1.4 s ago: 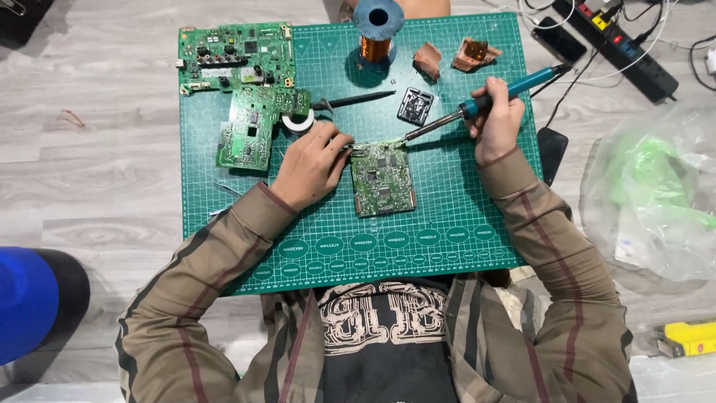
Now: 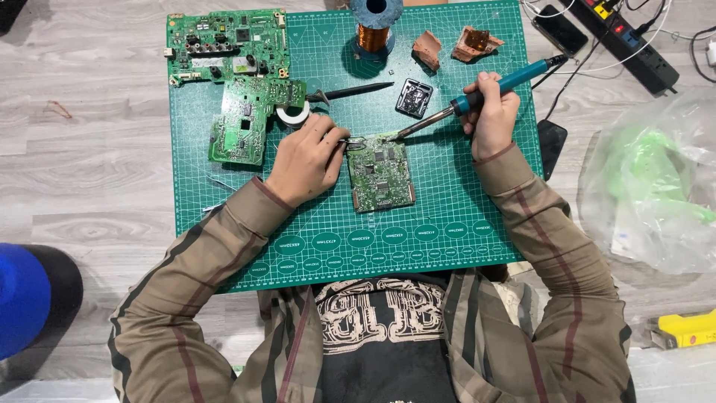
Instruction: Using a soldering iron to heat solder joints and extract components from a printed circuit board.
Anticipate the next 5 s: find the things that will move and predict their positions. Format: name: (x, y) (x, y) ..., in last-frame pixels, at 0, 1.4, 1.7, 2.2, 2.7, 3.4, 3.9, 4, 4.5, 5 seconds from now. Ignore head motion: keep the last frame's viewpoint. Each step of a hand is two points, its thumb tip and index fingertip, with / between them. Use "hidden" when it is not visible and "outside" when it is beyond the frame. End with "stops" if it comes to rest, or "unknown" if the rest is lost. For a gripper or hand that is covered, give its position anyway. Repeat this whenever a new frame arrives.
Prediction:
teal soldering iron: (465, 103) (451, 109) (451, 109) (451, 110) (427, 176) (419, 189) (417, 193) stops
left hand: (341, 143)/(345, 133) (352, 145)/(352, 140) (353, 146)/(354, 141) (352, 150)/(353, 148) stops
right hand: (486, 74)/(472, 92) (470, 83)/(460, 99) (470, 84)/(460, 99) (471, 82)/(459, 99) (433, 179)/(431, 179) (422, 200)/(422, 197) (419, 205)/(420, 201) stops

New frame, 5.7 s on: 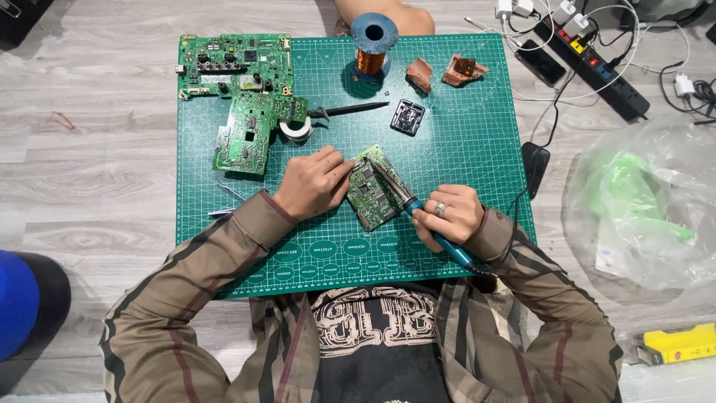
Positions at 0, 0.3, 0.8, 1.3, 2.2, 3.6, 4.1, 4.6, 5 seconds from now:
teal soldering iron: (414, 207) (415, 207) (416, 206) (414, 203) (413, 202) (438, 180) stops
right hand: (416, 216)/(416, 215) (417, 217)/(415, 215) (419, 216)/(417, 214) (419, 213)/(417, 211) (418, 212)/(416, 211) (446, 182)/(444, 187) stops

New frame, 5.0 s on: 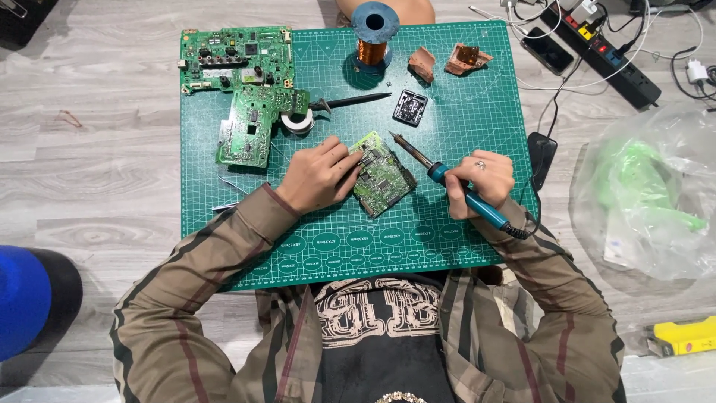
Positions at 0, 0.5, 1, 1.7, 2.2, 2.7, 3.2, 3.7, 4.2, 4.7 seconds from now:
teal soldering iron: (441, 174) (443, 173) (444, 173) (445, 172) (450, 169) (463, 155) (496, 161) (482, 222) (446, 234) (464, 231)
metal tweezers: hidden (357, 158) (349, 139) (344, 145) (341, 153) (345, 154) hidden hidden hidden (355, 181)
left hand: (359, 160)/(360, 154) (358, 151)/(356, 148) (349, 141)/(349, 135) (337, 135)/(340, 139) (331, 143)/(334, 155) (343, 142)/(343, 141) (344, 164)/(354, 155) (359, 195)/(370, 179) (360, 207)/(367, 198) (347, 172)/(353, 174)
right hand: (448, 173)/(445, 178) (452, 172)/(448, 177) (454, 171)/(449, 175) (455, 170)/(451, 175) (465, 162)/(459, 171) (487, 144)/(476, 154) (522, 156)/(514, 152) (505, 229)/(496, 222) (454, 241)/(449, 237) (480, 234)/(472, 235)

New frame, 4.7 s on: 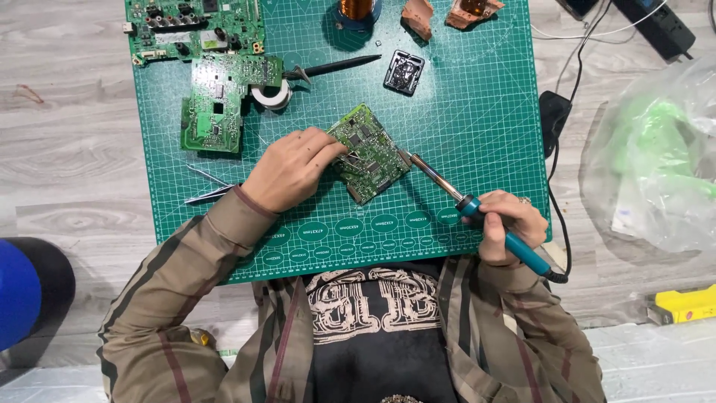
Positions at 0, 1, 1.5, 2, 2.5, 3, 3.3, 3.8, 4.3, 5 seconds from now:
teal soldering iron: (471, 207) (475, 203) (474, 203) (473, 202) (466, 196) (431, 210) (426, 215) (433, 192) (424, 190) (423, 187)
small green circuit board: (365, 154) (365, 154) (358, 146) (355, 139) stops
metal tweezers: (346, 156) (298, 173) (298, 189) (314, 176) (321, 138) (326, 138) (325, 140) (335, 141) hidden hidden
left hand: (335, 147)/(344, 146) (315, 142)/(323, 132) (327, 171)/(319, 154) (337, 170)/(317, 144) (324, 143)/(324, 129) (319, 143)/(330, 132) (311, 145)/(322, 135) (323, 144)/(339, 132) (339, 142)/(354, 130) (336, 145)/(352, 132)
right hand: (490, 211)/(480, 211) (498, 203)/(488, 206) (496, 204)/(487, 207) (495, 203)/(486, 207) (478, 205)/(474, 202) (423, 234)/(424, 224) (426, 234)/(423, 230) (434, 206)/(425, 201) (427, 202)/(419, 196) (427, 204)/(419, 195)

